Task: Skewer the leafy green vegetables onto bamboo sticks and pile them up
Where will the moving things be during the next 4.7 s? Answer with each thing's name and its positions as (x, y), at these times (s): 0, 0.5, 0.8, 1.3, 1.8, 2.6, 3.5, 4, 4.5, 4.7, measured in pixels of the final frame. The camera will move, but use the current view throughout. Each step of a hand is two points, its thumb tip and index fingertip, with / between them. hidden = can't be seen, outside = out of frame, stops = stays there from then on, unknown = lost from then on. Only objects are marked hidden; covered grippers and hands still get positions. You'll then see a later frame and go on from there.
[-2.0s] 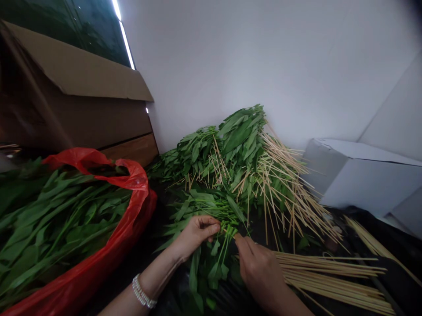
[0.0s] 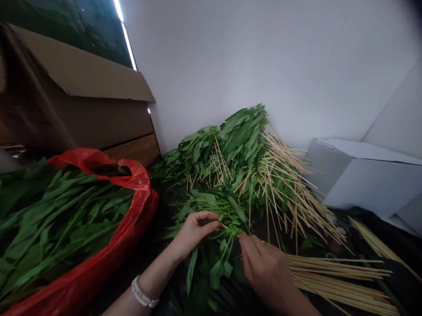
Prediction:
bamboo skewer with leafy greens: (232, 231) (232, 229) (232, 229) (233, 229) (232, 230) (225, 226) (237, 182) (231, 118) (255, 121) (258, 120)
left hand: (222, 225)/(221, 219) (220, 220)/(221, 219) (221, 221)/(221, 218) (221, 224)/(220, 220) (221, 225)/(220, 221) (226, 231)/(223, 229) (219, 229)/(223, 221) (216, 226)/(218, 217) (215, 227)/(219, 222) (215, 227)/(219, 223)
right hand: (247, 246)/(237, 236) (248, 244)/(238, 234) (248, 244)/(238, 234) (247, 244)/(238, 235) (246, 246)/(237, 236) (243, 243)/(236, 231) (279, 221)/(270, 207) (274, 142)/(268, 138) (265, 136)/(270, 130) (268, 135)/(274, 129)

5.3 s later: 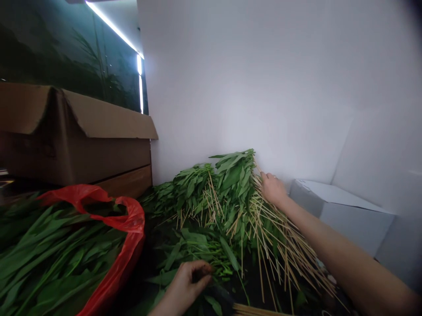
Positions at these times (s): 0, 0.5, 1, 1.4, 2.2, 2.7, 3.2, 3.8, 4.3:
bamboo skewer: hidden hidden hidden (256, 300) (236, 281) (237, 278) (230, 278) (230, 281) (229, 283)
left hand: (210, 280)/(212, 280) (215, 279)/(218, 279) (214, 283)/(218, 280) (210, 285)/(215, 291) (205, 288)/(216, 285) (216, 278)/(218, 267) (218, 270)/(217, 270) (217, 275)/(217, 276) (218, 277)/(215, 272)
right hand: (258, 184)/(261, 178) (280, 239)/(269, 230) outside (275, 306)/(264, 308) (249, 291)/(243, 293) (249, 288)/(241, 285) (248, 298)/(235, 276) (249, 301)/(234, 279) (248, 304)/(233, 280)

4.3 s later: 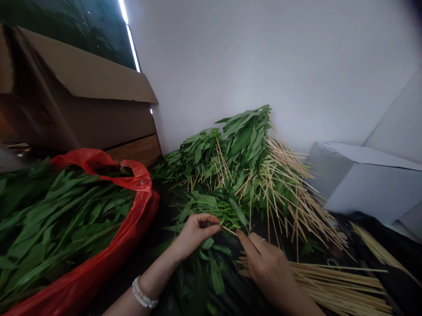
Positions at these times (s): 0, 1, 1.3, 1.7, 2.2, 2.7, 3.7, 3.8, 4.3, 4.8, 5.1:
bamboo skewer: (234, 233) (238, 236) (227, 249) (226, 249) (229, 245) (236, 233) (236, 231) (236, 231) (236, 233) (234, 235) (234, 238)
broad-leaved green sprig: (209, 241) (223, 256) (217, 273) (216, 273) (217, 269) (220, 255) (219, 254) (219, 254) (218, 257) (217, 259) (216, 261)
leafy green sprig: hidden hidden hidden hidden (200, 230) (206, 223) (207, 226) (207, 226) (208, 229) (208, 228) (211, 230)
left hand: (224, 228)/(221, 224) (220, 222)/(223, 223) (219, 235)/(227, 231) (218, 235)/(223, 234) (219, 234)/(225, 234) (220, 219)/(221, 218) (222, 224)/(224, 222) (222, 224)/(224, 224) (224, 227)/(225, 226) (222, 227)/(220, 225) (225, 231)/(223, 228)
right hand: (252, 249)/(238, 231) (250, 247)/(242, 239) (240, 260)/(232, 251) (241, 259)/(231, 249) (242, 255)/(233, 245) (249, 245)/(240, 235) (249, 244)/(240, 232) (248, 245)/(239, 232) (249, 247)/(238, 234) (247, 250)/(237, 236) (247, 250)/(235, 237)

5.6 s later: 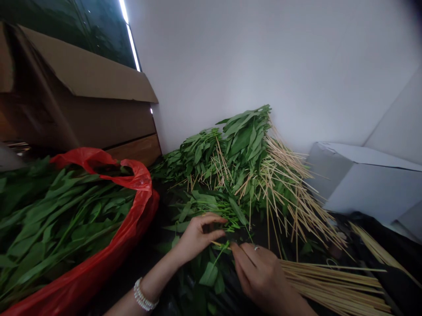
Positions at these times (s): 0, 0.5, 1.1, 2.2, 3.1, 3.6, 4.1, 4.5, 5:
bamboo skewer: (226, 247) (222, 252) (234, 233) (234, 232) (233, 235) (228, 241) (224, 248) stops
broad-leaved green sprig: (212, 270) (210, 276) (217, 256) (217, 255) (216, 259) (213, 265) (210, 271) stops
leafy green sprig: hidden (201, 239) (208, 225) (208, 227) (210, 230) hidden hidden hidden hidden
left hand: (225, 231)/(226, 222) (225, 246)/(231, 244) (221, 224)/(224, 217) (220, 221)/(222, 227) (223, 229)/(221, 230) (213, 219)/(217, 217) (217, 228)/(218, 229) (216, 223)/(224, 214) (219, 228)/(223, 226)
right hand: (239, 258)/(231, 245) (238, 263)/(228, 250) (247, 245)/(238, 236) (247, 245)/(238, 235) (246, 248)/(236, 236) (242, 253)/(233, 245) (239, 258)/(229, 247) stops

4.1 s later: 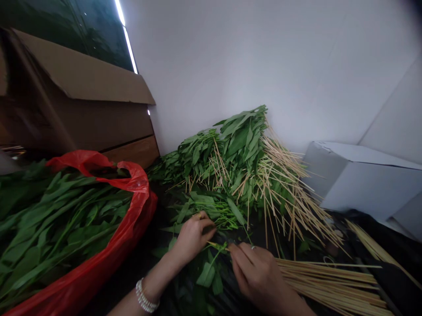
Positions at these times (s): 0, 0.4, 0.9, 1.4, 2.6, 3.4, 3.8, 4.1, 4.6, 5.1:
bamboo skewer: (222, 248) (222, 248) (222, 248) (231, 236) (232, 232) (231, 232) (231, 234) (229, 237) (219, 258) (220, 253)
broad-leaved green sprig: (208, 271) (208, 272) (208, 272) (214, 259) (216, 256) (216, 257) (214, 260) (214, 262) (209, 279) (209, 276)
left hand: (215, 229)/(216, 230) (214, 224)/(222, 214) (217, 229)/(221, 227) (214, 217)/(214, 209) (221, 224)/(224, 228) (222, 226)/(225, 220) (221, 228)/(219, 225) (224, 235)/(222, 232) (222, 227)/(225, 224) (217, 227)/(221, 221)
right hand: (236, 258)/(227, 248) (236, 258)/(227, 248) (236, 259)/(227, 248) (243, 247)/(234, 239) (245, 244)/(235, 236) (244, 245)/(234, 237) (243, 247)/(233, 237) (242, 249)/(232, 239) (234, 265)/(226, 263) (235, 264)/(226, 259)

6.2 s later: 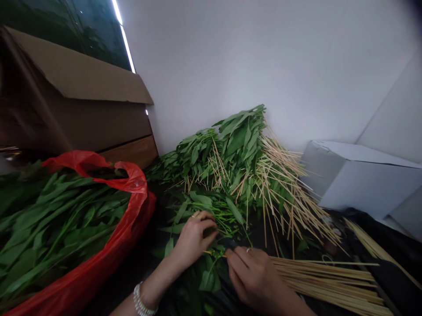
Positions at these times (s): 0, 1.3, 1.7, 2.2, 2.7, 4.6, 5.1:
bamboo skewer: (218, 254) (231, 231) (231, 231) (232, 230) (230, 233) (231, 234) (240, 225)
broad-leaved green sprig: (208, 276) (216, 254) (215, 254) (215, 253) (215, 257) (216, 258) (221, 246)
left hand: (217, 231)/(218, 232) (218, 223)/(221, 224) (217, 223)/(220, 223) (218, 223)/(223, 218) (219, 226)/(220, 224) (208, 227)/(213, 225) (206, 219)/(211, 218)
right hand: (234, 265)/(225, 260) (243, 243)/(235, 235) (244, 244)/(235, 235) (244, 243)/(235, 234) (243, 246)/(234, 237) (243, 245)/(237, 242) (249, 236)/(244, 233)

